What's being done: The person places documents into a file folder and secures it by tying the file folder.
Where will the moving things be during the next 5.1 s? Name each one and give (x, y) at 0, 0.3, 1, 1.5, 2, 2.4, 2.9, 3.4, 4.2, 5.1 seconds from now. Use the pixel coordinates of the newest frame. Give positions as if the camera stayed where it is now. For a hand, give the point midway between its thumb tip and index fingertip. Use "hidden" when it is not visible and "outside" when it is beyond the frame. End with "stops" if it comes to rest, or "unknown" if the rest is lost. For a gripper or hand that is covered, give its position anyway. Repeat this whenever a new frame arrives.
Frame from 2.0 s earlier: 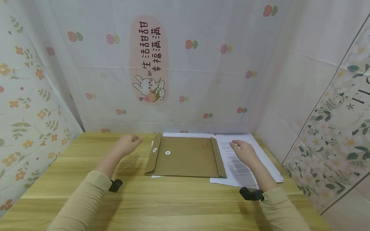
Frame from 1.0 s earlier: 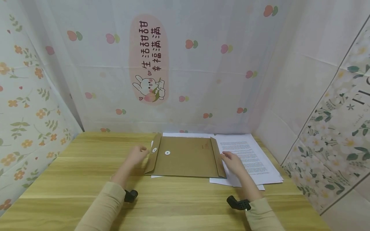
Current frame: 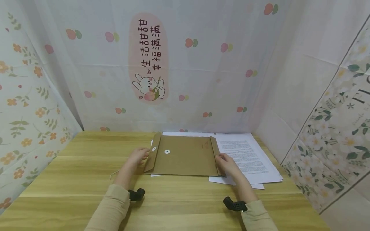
brown string-tie file envelope: (184, 155) (184, 155) (182, 155) (179, 152) (173, 141) (171, 135) (173, 131) (168, 136) (151, 143) (129, 143)
left hand: (150, 150) (149, 152) (149, 157) (147, 157) (141, 153) (139, 153) (144, 153) (131, 145) (117, 156) (103, 146)
right hand: (220, 155) (222, 154) (223, 153) (223, 151) (219, 143) (201, 144) (174, 156) (169, 162) (174, 168) (161, 157)

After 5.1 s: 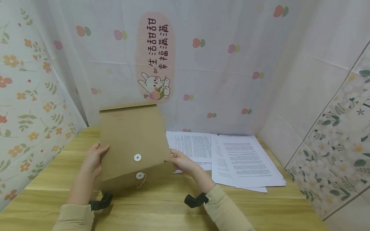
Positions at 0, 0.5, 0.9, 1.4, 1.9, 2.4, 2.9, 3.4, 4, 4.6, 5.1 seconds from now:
brown string-tie file envelope: (134, 141) (122, 142) (117, 145) (115, 155) (112, 159) stops
left hand: (108, 143) (96, 145) (97, 149) (97, 165) (92, 171) (91, 175) (90, 173) (110, 166) (128, 175) (131, 176) (134, 169)
right hand: (164, 156) (164, 152) (164, 151) (162, 152) (160, 154) (157, 156) (156, 157) (146, 162) (150, 166) (154, 172) (156, 173)

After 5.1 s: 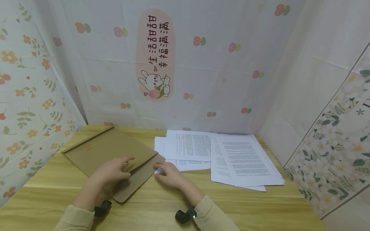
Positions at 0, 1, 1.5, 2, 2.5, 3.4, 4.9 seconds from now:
left hand: (133, 167) (134, 174) (134, 173) (135, 173) (141, 177) (162, 163) (216, 159)
right hand: (156, 171) (157, 170) (157, 169) (158, 169) (160, 170) (192, 158) (274, 156)

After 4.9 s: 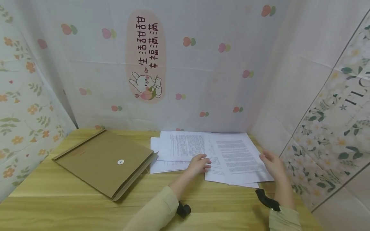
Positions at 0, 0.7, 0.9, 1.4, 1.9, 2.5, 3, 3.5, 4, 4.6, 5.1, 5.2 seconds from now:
stapled white printed document: (239, 157) (239, 157) (238, 157) (239, 158) (238, 158) (237, 153) (232, 150) (228, 139) (214, 136) (200, 146) (192, 158) (190, 156)
left hand: (209, 158) (219, 159) (221, 159) (222, 160) (227, 169) (219, 162) (210, 155) (206, 145) (207, 152) (184, 156) (168, 161) (165, 161)
right hand: (265, 153) (266, 160) (266, 161) (267, 162) (266, 164) (263, 162) (254, 157) (248, 148) (236, 146) (241, 148) (229, 161) (227, 162)

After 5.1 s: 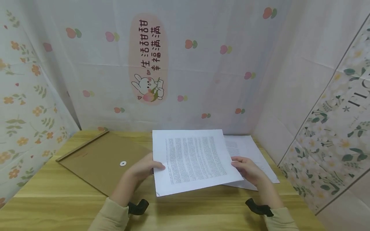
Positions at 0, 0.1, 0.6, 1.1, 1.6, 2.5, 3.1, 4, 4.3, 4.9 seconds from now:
stapled white printed document: (194, 159) (192, 157) (182, 158) (170, 163) (178, 161) (183, 163) (185, 163) (181, 163) (173, 165) (163, 165)
left hand: (170, 163) (167, 162) (150, 157) (138, 156) (135, 161) (134, 173) (138, 171) (135, 168) (136, 166) (136, 164)
right hand: (232, 162) (230, 163) (223, 171) (211, 170) (216, 166) (219, 167) (221, 167) (216, 168) (209, 170) (196, 171)

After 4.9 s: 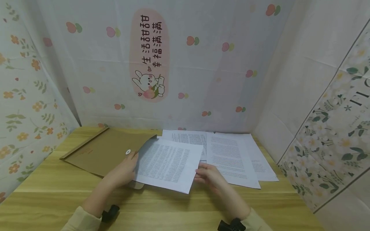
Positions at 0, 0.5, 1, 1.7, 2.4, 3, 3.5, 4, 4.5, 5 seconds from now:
stapled white printed document: (163, 162) (153, 160) (144, 159) (141, 157) (143, 156) (145, 152) (146, 153) (148, 158) hidden hidden
left hand: (136, 161) (136, 161) (136, 161) (136, 160) (136, 160) (138, 160) (137, 162) (143, 168) (150, 168) (166, 160)
right hand: (196, 169) (183, 166) (173, 161) (160, 160) (150, 159) (149, 157) (149, 158) (156, 158) (165, 157) (186, 148)

